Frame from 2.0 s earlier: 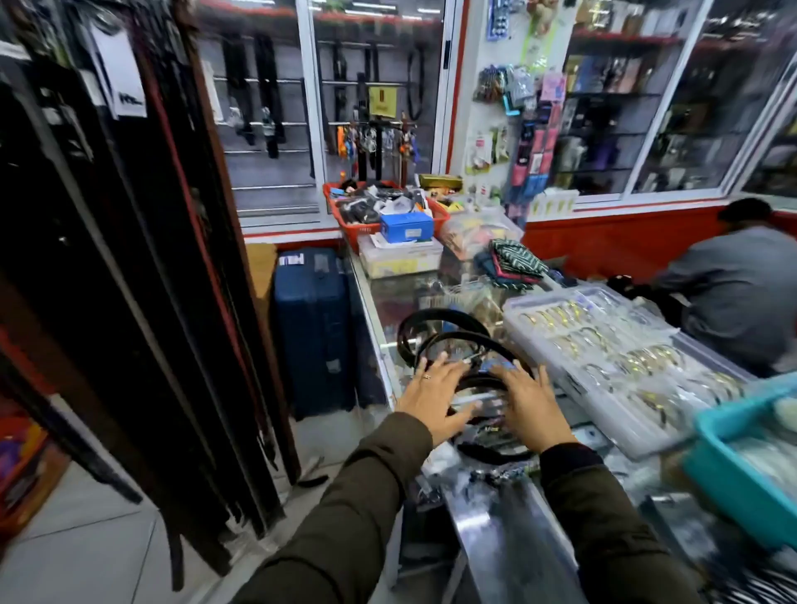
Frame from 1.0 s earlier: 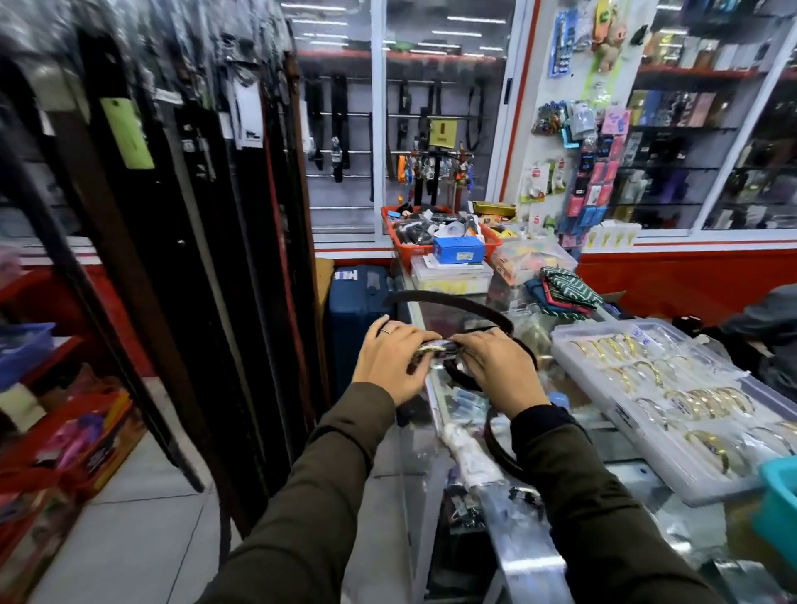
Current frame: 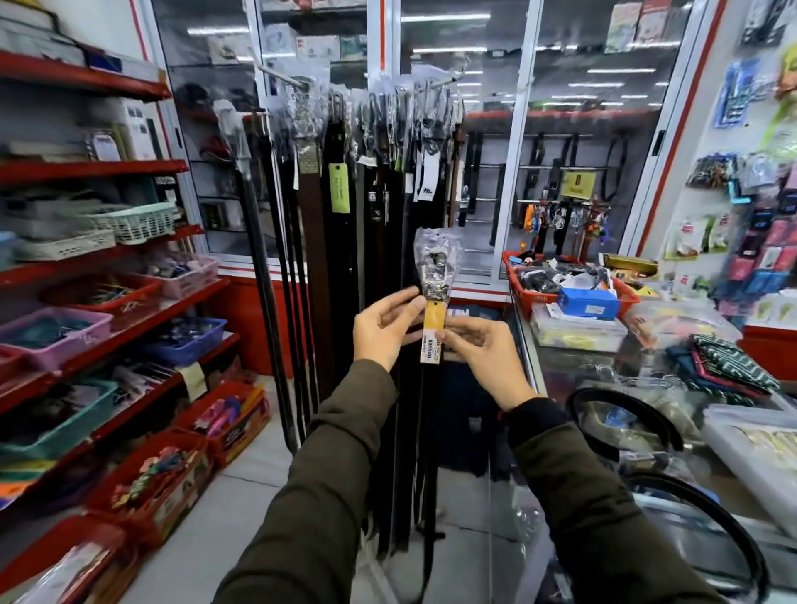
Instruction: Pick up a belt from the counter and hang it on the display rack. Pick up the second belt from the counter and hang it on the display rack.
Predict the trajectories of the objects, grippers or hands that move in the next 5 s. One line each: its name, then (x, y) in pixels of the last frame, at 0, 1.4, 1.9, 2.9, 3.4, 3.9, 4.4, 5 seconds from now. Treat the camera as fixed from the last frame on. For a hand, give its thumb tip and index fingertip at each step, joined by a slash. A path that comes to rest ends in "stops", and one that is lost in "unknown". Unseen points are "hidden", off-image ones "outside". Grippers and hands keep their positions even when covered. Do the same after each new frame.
dark belt with plastic-wrapped buckle: (428, 405) (291, 289) (303, 293) (300, 303) stops
black belt with yellow and white tag: (691, 529) (691, 529) (691, 529) (691, 529) (697, 540) (617, 501) (507, 489) (364, 455)
left hand: (420, 306)/(419, 296) (255, 135)/(252, 135) (270, 160)/(264, 143) (564, 484)/(552, 442) (661, 593)/(665, 553) (573, 489)/(577, 454) (477, 432)/(477, 418) (363, 351)/(362, 342)
right hand: (438, 332)/(434, 320) (268, 152)/(273, 150) (309, 172)/(310, 160) (627, 519)/(641, 487) outside/(703, 599) (621, 538)/(608, 523) (501, 454)/(499, 434) (371, 364)/(371, 346)

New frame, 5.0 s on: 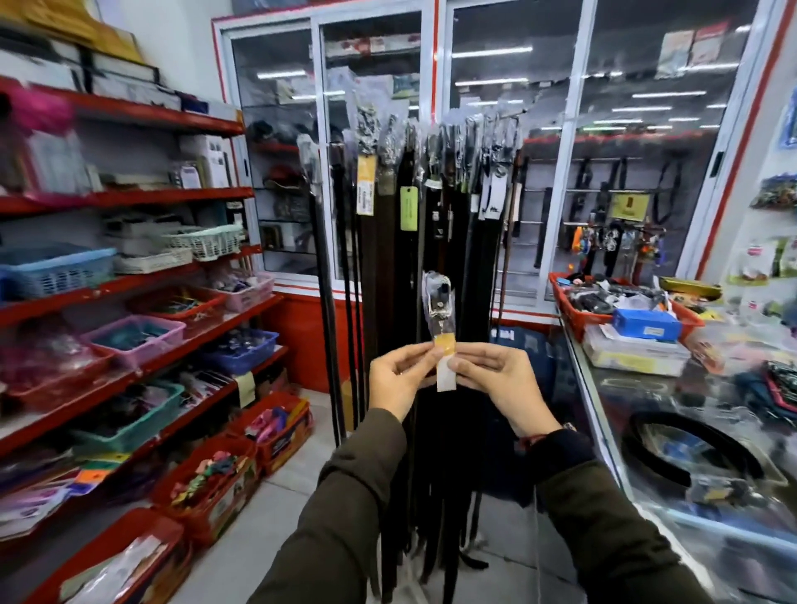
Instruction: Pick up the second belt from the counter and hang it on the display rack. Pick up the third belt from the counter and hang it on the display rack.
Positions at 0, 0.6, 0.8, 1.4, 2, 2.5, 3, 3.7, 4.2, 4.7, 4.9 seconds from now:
black belt with yellow and white tag: (448, 442) (360, 291) (362, 285) (371, 293) (384, 276) stops
black belt with silver buckle and orange tag: (691, 451) (691, 451) (691, 451) (691, 451) (691, 451) (691, 451) (687, 464) (602, 447) (525, 425) (515, 374) (519, 330)
left hand: (438, 352)/(438, 343) (354, 163)/(349, 161) (354, 154)/(349, 152) (356, 187)/(361, 176) (499, 336)/(504, 306) (660, 458)/(660, 425) (693, 493)/(686, 481) (575, 404)/(570, 401) (526, 351)/(523, 340) (516, 293)/(517, 286) (526, 234)/(525, 228)
right hand: (449, 362)/(447, 348) (369, 171)/(373, 160) (368, 163)/(373, 155) (393, 192)/(387, 181) (531, 332)/(536, 306) (706, 488)/(703, 441) (748, 514)/(724, 485) (593, 433)/(590, 416) (543, 377)/(541, 380) (531, 296)/(533, 281) (540, 240)/(543, 226)

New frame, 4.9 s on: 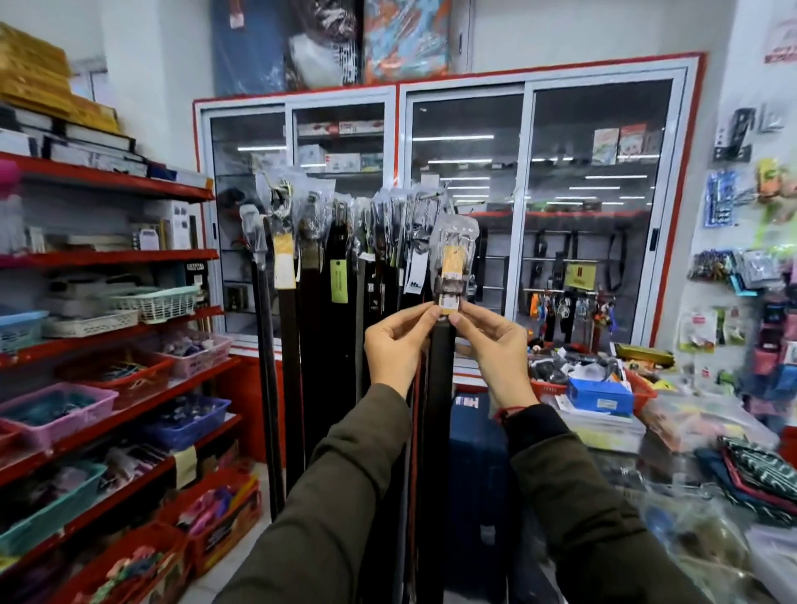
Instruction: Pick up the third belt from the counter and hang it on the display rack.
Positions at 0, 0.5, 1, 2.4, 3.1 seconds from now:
black belt with silver buckle and orange tag: (437, 417) (436, 349) (438, 352) (393, 339) (393, 339)
left hand: (437, 314)/(436, 307) (439, 252)/(438, 250) (432, 257)/(430, 258) (321, 231)/(318, 183) (291, 256)/(286, 212)
right hand: (452, 319)/(454, 306) (455, 260)/(456, 251) (448, 264)/(450, 257) (360, 247)/(381, 202) (301, 261)/(309, 221)

